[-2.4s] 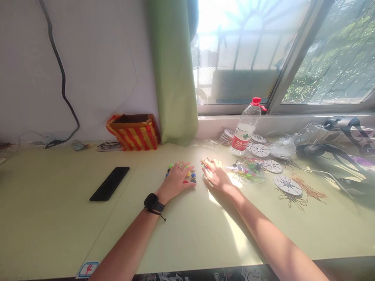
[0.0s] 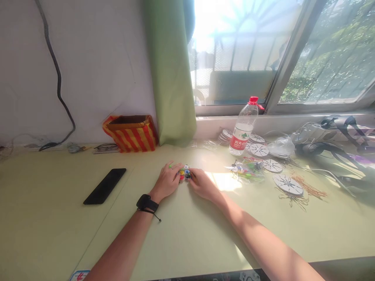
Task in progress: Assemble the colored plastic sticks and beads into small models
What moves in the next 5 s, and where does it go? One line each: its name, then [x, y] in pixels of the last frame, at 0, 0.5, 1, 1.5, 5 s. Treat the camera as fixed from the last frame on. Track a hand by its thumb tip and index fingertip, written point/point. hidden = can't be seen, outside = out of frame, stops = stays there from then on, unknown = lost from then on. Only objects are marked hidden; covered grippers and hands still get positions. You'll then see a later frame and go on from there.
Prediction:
clear plastic parts bag: [244, 169] [244, 169] [244, 169] [224, 177] [226, 181]
left hand: [179, 174]/[186, 167] [184, 174]/[185, 164] [186, 171]/[186, 162] [200, 183]/[203, 174] unknown
right hand: [190, 180]/[186, 175] [186, 182]/[186, 169] [215, 162]/[214, 156] [226, 169]/[226, 171] unknown

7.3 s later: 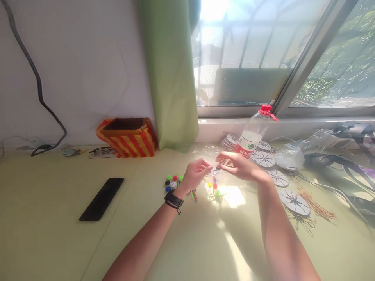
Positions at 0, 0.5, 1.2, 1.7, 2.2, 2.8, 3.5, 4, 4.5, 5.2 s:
clear plastic parts bag: [216, 181] [219, 153] [212, 148] stops
yellow plastic bead: [209, 185] [210, 195] [210, 195] [209, 192] [205, 177] [200, 160] [204, 162] [199, 168] [195, 173] hidden
yellow plastic stick: hidden [213, 203] [213, 203] [217, 201] [198, 168] [203, 166] [206, 161] [215, 180] stops
black plastic bead: [218, 168] [222, 179] [222, 179] hidden hidden hidden hidden hidden [237, 182] [206, 165]
black plastic stick: hidden [223, 178] [223, 178] hidden hidden hidden hidden hidden [232, 179] [206, 170]
red plastic bead: [215, 186] [229, 203] stops
green plastic bead: [217, 194] [236, 202] stops
left hand: [214, 168]/[211, 171] [220, 178]/[218, 174] [209, 196]/[212, 190] [219, 201]/[217, 201] [199, 171]/[200, 174] [202, 164]/[204, 158] [206, 169]/[205, 168] [207, 179]/[204, 180] [199, 177]/[202, 174] [208, 169]/[209, 165]
right hand: [220, 166]/[219, 165] [225, 158]/[223, 156] [225, 156]/[225, 153] [214, 186]/[210, 181] [230, 197]/[226, 189] [203, 162]/[202, 160] [202, 169]/[204, 167] [213, 177]/[209, 174] [240, 187]/[238, 183] [205, 165]/[208, 165]

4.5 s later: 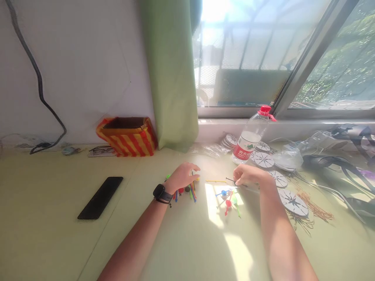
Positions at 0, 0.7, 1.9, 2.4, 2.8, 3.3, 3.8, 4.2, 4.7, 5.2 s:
yellow plastic bead: [194, 173] hidden hidden [198, 182] [198, 182] [198, 182] [197, 182] [197, 181] [199, 180] hidden
black plastic bead: [236, 183] [205, 165] [204, 181] stops
black plastic stick: [231, 180] [205, 169] [221, 179] stops
white plastic bead: [230, 191] [230, 191] hidden [229, 172] [207, 165] [200, 179] [200, 181] [201, 183] stops
blue plastic bead: [224, 193] [224, 193] [224, 193] [224, 193] [224, 193] [224, 193] [224, 193] [222, 191] [214, 179] [200, 185]
blue plastic stick: [221, 194] [221, 194] [221, 194] [221, 194] [221, 194] [221, 194] [221, 194] [218, 190] [211, 177] [199, 184]
left hand: [199, 177]/[201, 174] [208, 169]/[209, 165] [202, 181]/[203, 180] [199, 171]/[199, 170] [209, 171]/[209, 166] [207, 183]/[202, 182] [199, 191]/[200, 185] [200, 191]/[198, 182] unknown
right hand: [239, 187]/[237, 184] [204, 165]/[208, 165] [227, 189]/[226, 183] [226, 182]/[229, 181] [203, 166]/[206, 166] [213, 169]/[210, 167] [223, 191]/[223, 185] [223, 196]/[223, 190] [215, 183]/[216, 182] [204, 188]/[200, 186]

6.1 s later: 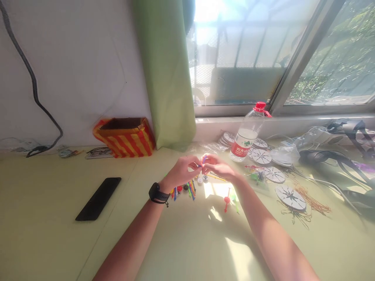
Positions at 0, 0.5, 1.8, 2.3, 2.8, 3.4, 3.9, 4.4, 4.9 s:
yellow plastic stick: [216, 178] [216, 178] hidden [216, 178] [216, 181] [216, 182] [213, 186] stops
black plastic stick: [218, 176] [218, 176] hidden hidden [219, 180] [220, 183] [214, 185] stops
blue plastic bead: [204, 162] [206, 174] [205, 185] stops
blue plastic stick: [205, 159] hidden hidden [210, 173] [210, 175] [210, 176] [212, 180] stops
red plastic bead: [227, 200] [227, 200] [227, 200] [227, 200] [227, 200] [227, 200] [227, 200] [226, 188] [204, 166]
red plastic stick: [226, 206] [226, 206] [226, 206] [226, 206] [226, 206] [226, 206] [226, 206] [225, 192] [205, 163]
left hand: [203, 169]/[203, 169] [208, 179]/[205, 178] [199, 183]/[199, 178] [202, 182]/[202, 175] [201, 179]/[201, 175] [199, 177]/[199, 174] [198, 177]/[198, 173] [198, 172]/[198, 169] [207, 173]/[208, 171]

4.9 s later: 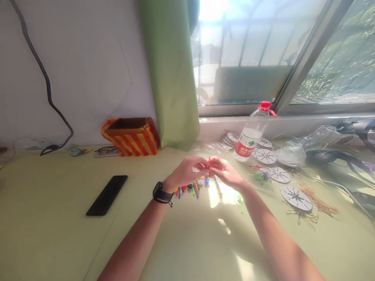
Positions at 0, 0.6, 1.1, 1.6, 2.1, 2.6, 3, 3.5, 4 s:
red plastic bead: [208, 165] [204, 191] [204, 191] hidden hidden hidden hidden hidden [199, 188]
red plastic stick: [209, 162] [221, 178] [221, 178] [221, 178] [221, 178] [221, 178] [221, 178] [219, 178] [213, 180]
green plastic bead: [239, 198] [239, 198] [235, 199] [226, 191] [216, 192] [212, 194] [209, 196] [208, 192] [206, 188]
green plastic stick: [241, 207] [237, 207] [234, 207] [233, 201] [217, 203] [224, 189] [225, 185] [221, 189] [213, 191]
left hand: [211, 172]/[211, 170] [205, 192]/[205, 195] [203, 194]/[203, 194] [210, 195]/[213, 187] [213, 196]/[217, 193] [213, 201]/[212, 205] [210, 196]/[211, 198] [208, 194]/[211, 193] [194, 183]/[197, 174]
right hand: [206, 168]/[207, 168] [233, 183]/[224, 181] [241, 202]/[231, 200] [228, 194]/[221, 192] [214, 191]/[214, 194] [224, 185]/[219, 184] [222, 184]/[220, 174] [223, 186]/[216, 180] [216, 193]/[208, 186]

